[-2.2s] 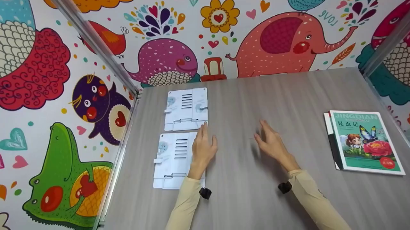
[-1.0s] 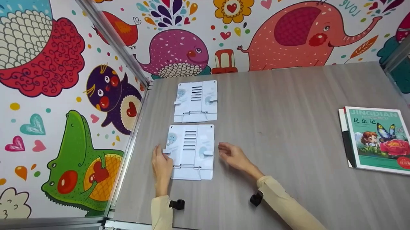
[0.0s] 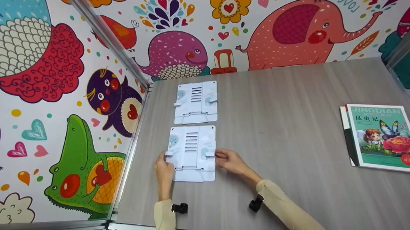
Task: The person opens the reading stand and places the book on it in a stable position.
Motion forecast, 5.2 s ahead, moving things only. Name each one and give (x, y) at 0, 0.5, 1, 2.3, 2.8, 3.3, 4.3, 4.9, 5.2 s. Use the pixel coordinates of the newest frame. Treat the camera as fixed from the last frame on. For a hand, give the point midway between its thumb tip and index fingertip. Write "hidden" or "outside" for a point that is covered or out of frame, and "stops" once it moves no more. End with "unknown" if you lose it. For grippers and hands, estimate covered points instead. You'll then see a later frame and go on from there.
white folding reading stand: (191, 153) (196, 152) (202, 152) (233, 146) (247, 142) (257, 140) (262, 136) stops
left hand: (165, 160) (171, 159) (176, 160) (206, 154) (219, 148) (230, 146) (235, 142) (234, 141) (233, 134)
right hand: (215, 159) (221, 157) (227, 155) (262, 146) (276, 142) (288, 141) (293, 138) (295, 139) (295, 142)

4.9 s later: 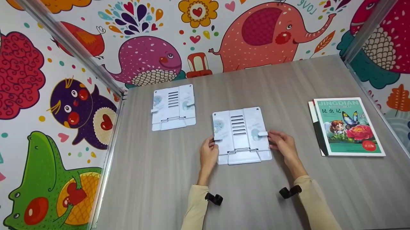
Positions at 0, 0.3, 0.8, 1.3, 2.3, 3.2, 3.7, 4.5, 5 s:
left hand: (214, 143) (212, 136) (212, 129) stops
right hand: (270, 136) (271, 138) (259, 154) stops

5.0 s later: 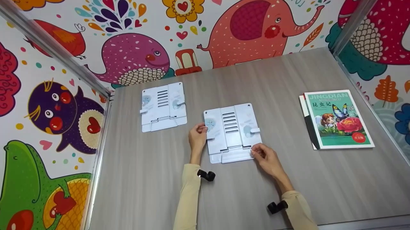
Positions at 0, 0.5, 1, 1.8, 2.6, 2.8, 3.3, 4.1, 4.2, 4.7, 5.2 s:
white folding reading stand: (232, 132) (232, 133) (233, 132) (233, 133) (232, 130) (233, 131) (234, 135) (236, 143) stops
left hand: (205, 129) (205, 129) (205, 129) (205, 129) (204, 128) (203, 130) (204, 136) (204, 149) (204, 150) (204, 152) (206, 157)
right hand: (252, 155) (256, 151) (264, 127) (256, 121) (260, 121) (261, 122) (264, 127) (268, 139) (269, 141) (270, 140) (272, 132)

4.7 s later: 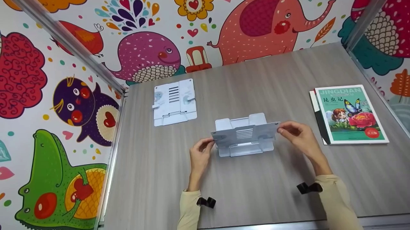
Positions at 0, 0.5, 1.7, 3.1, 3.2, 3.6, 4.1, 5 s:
white folding reading stand: (245, 136) (246, 135) (245, 134) (244, 122) (244, 122) (244, 123) (242, 123) (240, 121)
left hand: (213, 144) (215, 149) (215, 141) (224, 113) (225, 113) (230, 112) (235, 117) (237, 113)
right hand: (278, 133) (280, 124) (279, 126) (271, 134) (270, 134) (263, 136) (256, 139) (244, 137)

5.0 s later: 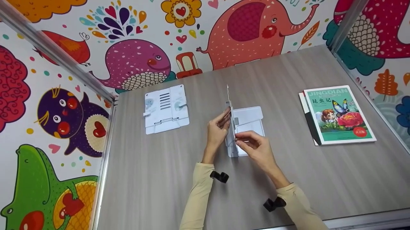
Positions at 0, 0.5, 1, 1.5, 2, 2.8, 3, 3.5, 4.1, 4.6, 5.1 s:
white folding reading stand: (232, 127) (233, 126) (233, 123) (233, 123) (232, 123) (245, 120) (247, 121) stops
left hand: (229, 118) (228, 131) (236, 142) (236, 140) (235, 140) (247, 140) (248, 141) (248, 141) (252, 141) (257, 141) (260, 142)
right hand: (236, 143) (240, 142) (248, 137) (251, 139) (253, 137) (257, 135) (258, 135) (258, 136) (261, 136) (268, 134) (281, 135)

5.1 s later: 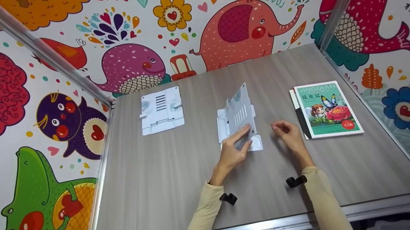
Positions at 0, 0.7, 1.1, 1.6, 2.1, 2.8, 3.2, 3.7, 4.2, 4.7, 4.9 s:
left hand: (251, 137) (247, 128) (238, 104) (235, 98) (234, 100) (233, 101) (225, 103) (220, 106) (217, 109) (211, 114) (208, 116)
right hand: (272, 130) (260, 135) (252, 142) (250, 143) (250, 143) (250, 142) (258, 138) (263, 133) (268, 126) (267, 118) (265, 115)

